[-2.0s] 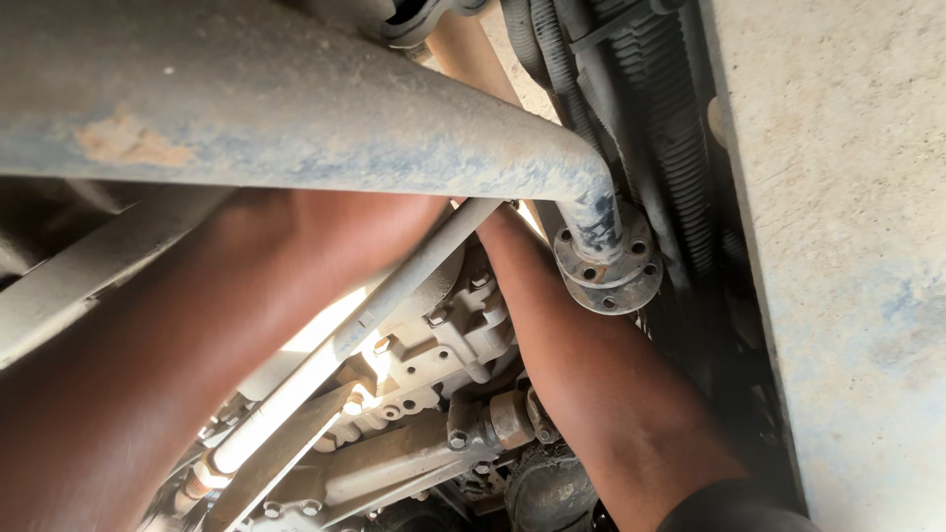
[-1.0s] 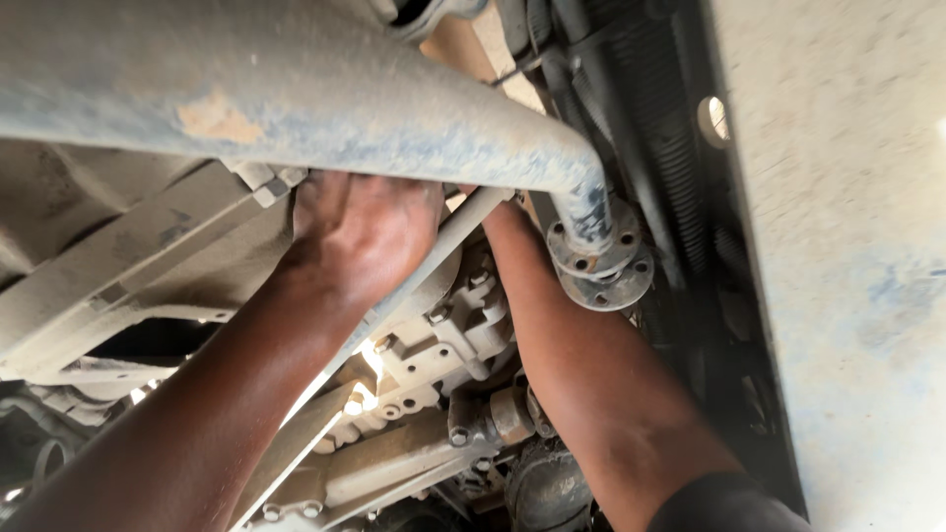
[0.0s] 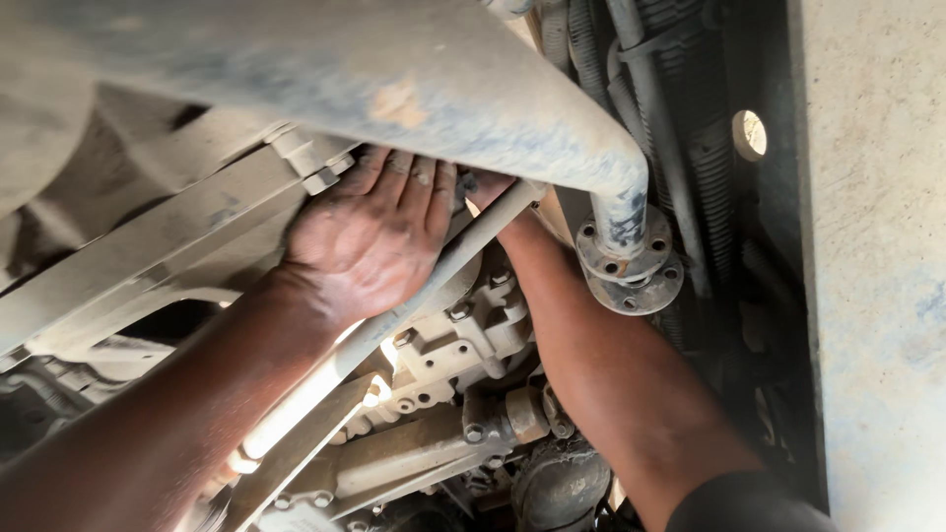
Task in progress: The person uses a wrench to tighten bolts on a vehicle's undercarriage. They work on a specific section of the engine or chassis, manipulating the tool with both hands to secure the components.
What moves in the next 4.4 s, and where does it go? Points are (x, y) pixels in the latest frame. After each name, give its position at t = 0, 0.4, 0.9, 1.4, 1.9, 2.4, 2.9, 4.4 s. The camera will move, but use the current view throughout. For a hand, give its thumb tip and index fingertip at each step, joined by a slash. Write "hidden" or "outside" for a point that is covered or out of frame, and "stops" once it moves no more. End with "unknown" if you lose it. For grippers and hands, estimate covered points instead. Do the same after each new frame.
metal socket wrench: hidden hidden hidden (483, 104) (496, 118) (492, 103) hidden (454, 111)
right hand: (480, 129)/(475, 128) (489, 101)/(479, 107) (494, 93)/(478, 98) (470, 110)/(461, 110) (457, 126)/(450, 131) (487, 101)/(476, 110) (491, 95)/(478, 97) (518, 101)/(486, 99)

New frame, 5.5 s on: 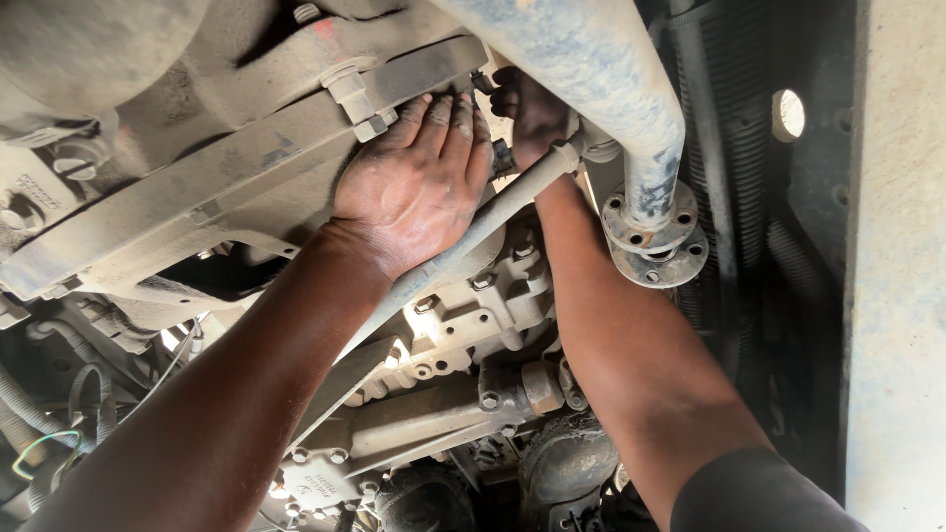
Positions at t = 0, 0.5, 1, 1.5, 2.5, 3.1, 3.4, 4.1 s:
metal socket wrench: (485, 83) (514, 112) (488, 89) stops
right hand: (524, 66)/(510, 78) (498, 93)/(484, 91) (542, 76)/(515, 74) (541, 72)/(515, 72) (526, 73)/(506, 71) (528, 95)/(514, 75) (547, 68)/(518, 67) (524, 86)/(513, 75)

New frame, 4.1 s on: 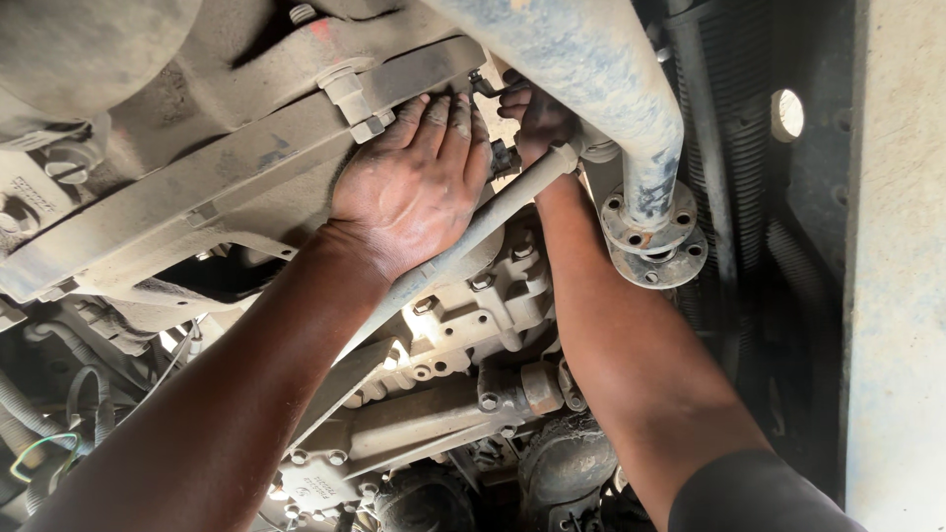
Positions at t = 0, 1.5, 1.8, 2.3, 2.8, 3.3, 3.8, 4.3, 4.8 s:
metal socket wrench: (488, 87) (534, 117) (534, 110) (496, 90) (485, 86) (493, 92) (489, 83) (528, 111) (486, 88)
right hand: (523, 86)/(512, 76) (481, 113)/(469, 109) (486, 109)/(474, 107) (504, 85)/(490, 88) (533, 72)/(508, 78) (506, 87)/(491, 97) (546, 69)/(512, 77) (495, 96)/(477, 105) (535, 79)/(511, 79)

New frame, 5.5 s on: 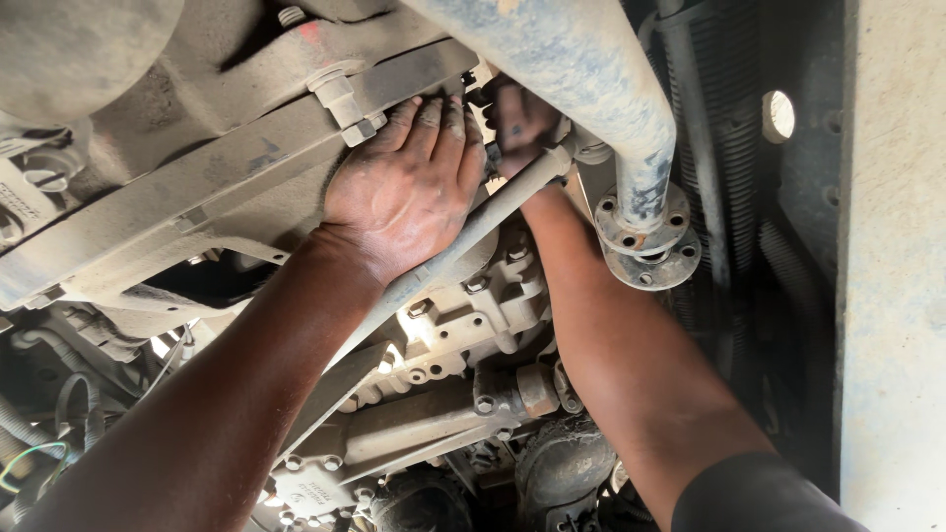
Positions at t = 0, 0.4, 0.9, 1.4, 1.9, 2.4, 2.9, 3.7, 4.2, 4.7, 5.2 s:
metal socket wrench: (485, 93) (480, 86) (479, 85) (486, 94) (517, 105) (483, 82) (486, 77) (484, 82) (486, 85) (483, 81) (487, 89)
right hand: (512, 78)/(494, 87) (522, 73)/(499, 75) (520, 82)/(503, 79) (512, 83)/(493, 81) (499, 93)/(481, 89) (524, 76)/(506, 73) (537, 73)/(521, 71) (532, 94)/(513, 75) (523, 83)/(514, 74) (526, 76)/(509, 67) (511, 88)/(495, 84)

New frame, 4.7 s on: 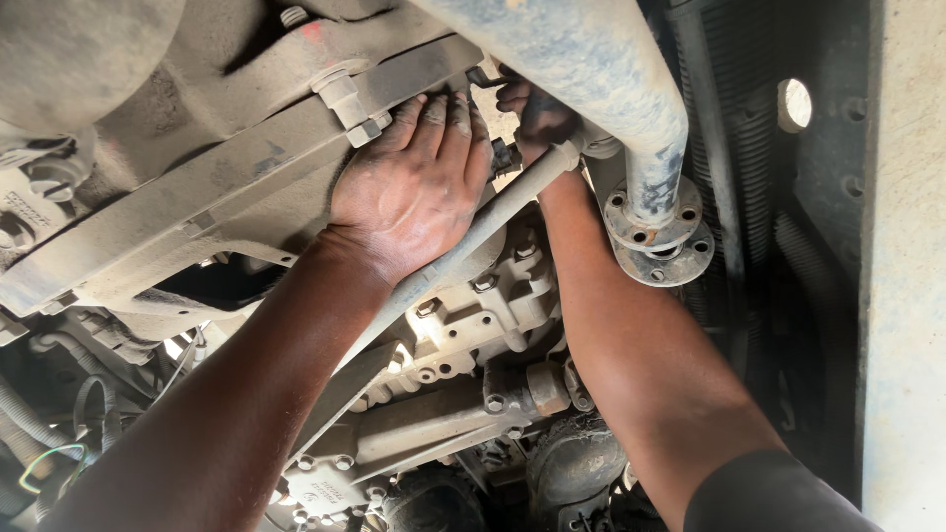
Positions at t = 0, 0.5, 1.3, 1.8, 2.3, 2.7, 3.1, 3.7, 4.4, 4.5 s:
metal socket wrench: (486, 81) (491, 89) (484, 84) (490, 91) (483, 84) (487, 86) (483, 85) (530, 112) (486, 83) (486, 85)
right hand: (529, 75)/(512, 67) (514, 88)/(498, 84) (534, 75)/(511, 80) (508, 92)/(492, 96) (527, 82)/(506, 83) (512, 87)/(497, 89) (532, 81)/(509, 77) (477, 114)/(475, 88) (530, 85)/(511, 88) (520, 90)/(503, 91)

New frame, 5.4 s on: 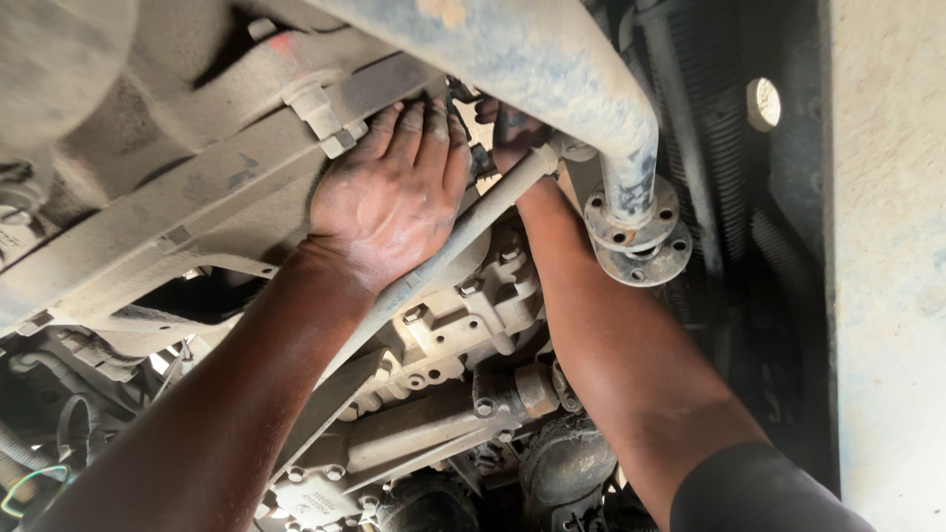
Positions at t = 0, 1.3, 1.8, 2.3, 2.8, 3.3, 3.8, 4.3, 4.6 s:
metal socket wrench: (467, 95) (461, 87) (465, 92) (490, 123) (463, 97) stops
right hand: (510, 86)/(493, 89) (499, 87)/(489, 92) (514, 85)/(495, 87) (489, 96)/(470, 101) (531, 78)/(499, 81) (492, 98)/(470, 98) (534, 81)/(497, 76) (526, 83)/(499, 81) (529, 84)/(494, 86)

